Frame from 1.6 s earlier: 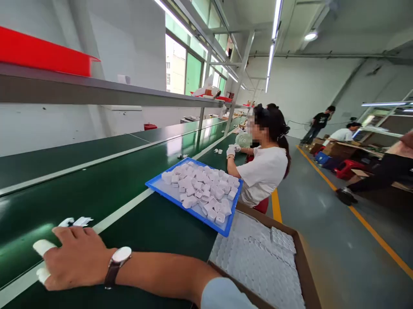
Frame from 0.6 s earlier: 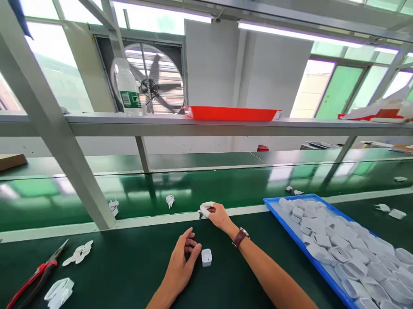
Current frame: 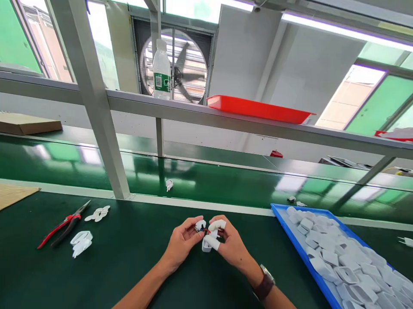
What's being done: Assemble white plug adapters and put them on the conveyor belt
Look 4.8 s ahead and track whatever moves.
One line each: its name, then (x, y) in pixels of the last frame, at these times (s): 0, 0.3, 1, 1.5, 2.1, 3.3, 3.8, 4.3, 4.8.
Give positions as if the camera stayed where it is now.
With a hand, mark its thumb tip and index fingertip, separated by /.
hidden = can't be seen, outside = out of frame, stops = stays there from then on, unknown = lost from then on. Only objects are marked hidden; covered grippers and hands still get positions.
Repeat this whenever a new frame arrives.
white adapter shell: (206, 245) (206, 245) (204, 235) (203, 234) (204, 237) (205, 240) stops
white plug insert with circuit board: (206, 227) (208, 231) (220, 228) (212, 234) (212, 235) (217, 239) (217, 242) stops
left hand: (204, 233)/(204, 219) (207, 240)/(208, 223) (203, 239)/(208, 229) (202, 237)/(207, 227) (203, 239)/(210, 229) (207, 243)/(211, 232) stops
right hand: (208, 237)/(210, 232) (211, 238)/(210, 226) (223, 235)/(220, 224) (219, 244)/(215, 231) (219, 245)/(213, 232) (218, 246)/(208, 234) (216, 245)/(211, 231) (219, 249)/(211, 233) (217, 245)/(211, 234)

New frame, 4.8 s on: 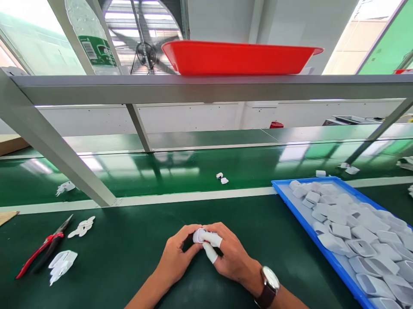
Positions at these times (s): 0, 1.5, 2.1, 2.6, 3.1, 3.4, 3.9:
white adapter shell: (198, 236) (182, 210) (158, 184) (135, 185) stops
white plug insert with circuit board: (209, 239) (190, 214) (158, 186) (138, 183) stops
white plug insert with circuit board: (222, 178) (222, 178) (222, 178) (184, 177) (199, 225) (206, 234) (214, 234)
left hand: (201, 243)/(204, 229) (181, 216)/(184, 205) (167, 187)/(166, 177) (179, 179)/(175, 174) (198, 227)/(194, 215) (206, 244)/(208, 227) (202, 239)/(204, 222)
right hand: (210, 243)/(198, 235) (214, 233)/(205, 226) (204, 239)/(200, 241) (203, 244)/(203, 244) (219, 234)/(219, 229) (294, 212)/(288, 209) (288, 212)/(272, 202)

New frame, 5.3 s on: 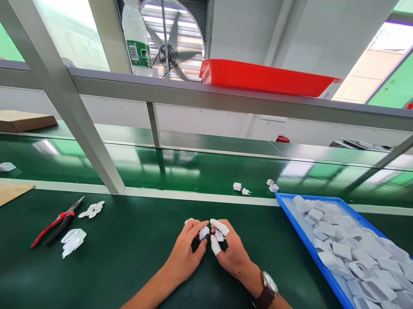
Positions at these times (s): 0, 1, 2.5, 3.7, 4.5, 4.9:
white plug insert with circuit board: (212, 233) (217, 225) (208, 235) stops
white adapter shell: (189, 221) (194, 224) (201, 233) stops
left hand: (204, 239)/(210, 224) (193, 228)/(199, 218) (197, 234)/(203, 228) (198, 235)/(204, 229) stops
right hand: (216, 236)/(211, 221) (219, 230)/(215, 219) (216, 245)/(210, 233) (216, 242)/(210, 230) stops

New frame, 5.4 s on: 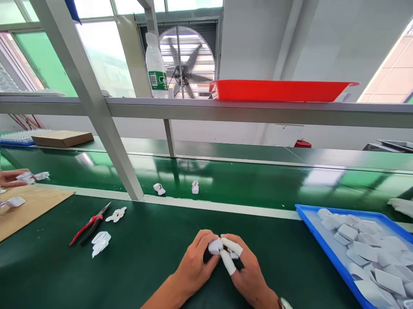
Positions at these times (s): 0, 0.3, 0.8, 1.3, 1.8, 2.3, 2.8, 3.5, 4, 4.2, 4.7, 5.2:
white plug insert with circuit board: (226, 248) (227, 250) (228, 249) (224, 248) (226, 249) (228, 250) (230, 251) (228, 251) (223, 252) (223, 246) (204, 188) (198, 186)
white adapter shell: (215, 246) (216, 246) (216, 246) (215, 247) (216, 247) (216, 247) (217, 246) (218, 242) (214, 249) (212, 238) (199, 190) (194, 190)
left hand: (214, 250)/(219, 241) (215, 251)/(220, 240) (216, 252)/(219, 240) (216, 251)/(220, 243) (217, 252)/(221, 243) (217, 253)/(221, 242) (219, 254)/(221, 242) (218, 249)/(219, 236) (215, 257)/(222, 238) (210, 246)/(215, 231) (200, 191)/(198, 189) (207, 218)/(208, 210)
right hand: (227, 253)/(223, 240) (225, 255)/(220, 244) (226, 255)/(220, 241) (225, 255)/(217, 244) (225, 255)/(218, 244) (225, 256)/(218, 245) (225, 255)/(221, 242) (225, 243)/(221, 239) (222, 254)/(218, 245) (230, 250)/(225, 237) (220, 258)/(208, 248) (227, 254)/(217, 256)

